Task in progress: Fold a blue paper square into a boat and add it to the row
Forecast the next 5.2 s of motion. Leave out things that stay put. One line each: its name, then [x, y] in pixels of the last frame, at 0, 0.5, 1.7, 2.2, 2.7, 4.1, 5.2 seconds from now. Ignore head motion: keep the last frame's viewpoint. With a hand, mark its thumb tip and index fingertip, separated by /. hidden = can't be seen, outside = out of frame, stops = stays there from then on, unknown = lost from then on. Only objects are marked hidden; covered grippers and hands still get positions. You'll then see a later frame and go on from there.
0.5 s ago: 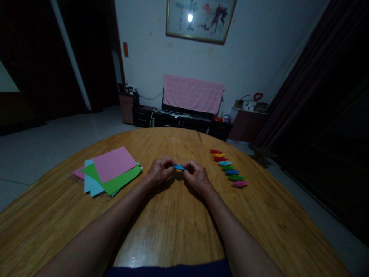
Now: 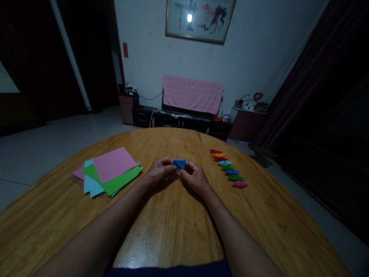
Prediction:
folded blue paper: [179, 165] [179, 165] [180, 165] [180, 166] [179, 166] [179, 172] [179, 174]
left hand: [178, 168]/[174, 167] [178, 169]/[174, 167] [175, 167]/[176, 166] [175, 166]/[178, 168] [178, 168]/[180, 169] [179, 168]/[181, 170] [178, 169]/[176, 173]

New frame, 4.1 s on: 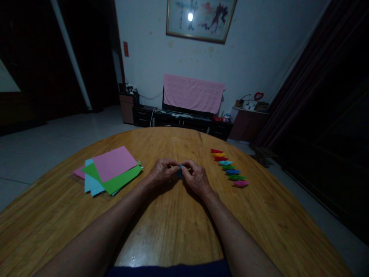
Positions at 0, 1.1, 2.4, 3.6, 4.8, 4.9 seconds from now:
left hand: [180, 167]/[181, 170] [178, 168]/[177, 172] [177, 171]/[177, 174] [176, 171]/[172, 173] stops

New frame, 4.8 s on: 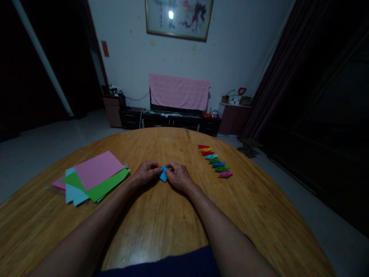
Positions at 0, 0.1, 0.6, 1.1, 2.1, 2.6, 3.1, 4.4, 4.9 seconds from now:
left hand: [163, 170]/[160, 172] [163, 170]/[161, 172] [163, 170]/[160, 173] [163, 168]/[161, 167] [161, 177]/[164, 177] [158, 180]/[163, 178] [160, 179]/[159, 183] [159, 173]/[153, 179] [160, 173]/[156, 178]
right hand: [167, 171]/[163, 170] [167, 172]/[163, 169] [168, 171]/[163, 171] [169, 170]/[166, 168] [169, 178]/[166, 179] [168, 181]/[167, 181] [172, 177]/[170, 182] [168, 170]/[169, 175] [167, 170]/[168, 175]

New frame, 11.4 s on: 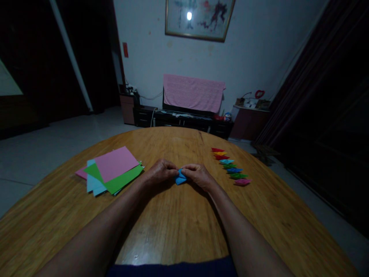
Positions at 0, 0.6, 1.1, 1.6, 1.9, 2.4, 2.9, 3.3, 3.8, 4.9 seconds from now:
folded blue paper: [180, 177] [180, 177] [177, 169] [177, 168] [178, 167] [178, 167] [179, 169] [179, 171] stops
left hand: [179, 174]/[179, 178] [179, 175]/[178, 178] [177, 166]/[175, 169] [177, 164]/[176, 166] [177, 164]/[177, 166] [178, 164]/[177, 165] [180, 165]/[178, 168] [180, 166]/[177, 169] [182, 170]/[178, 168] [179, 167]/[176, 167]

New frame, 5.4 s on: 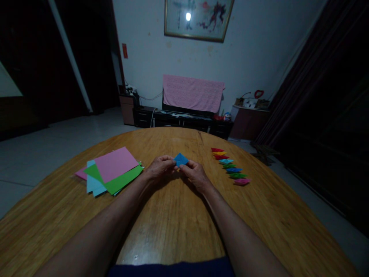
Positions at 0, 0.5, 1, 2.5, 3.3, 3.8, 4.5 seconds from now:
folded blue paper: [180, 161] [179, 165] [180, 162] [180, 164] [179, 168] stops

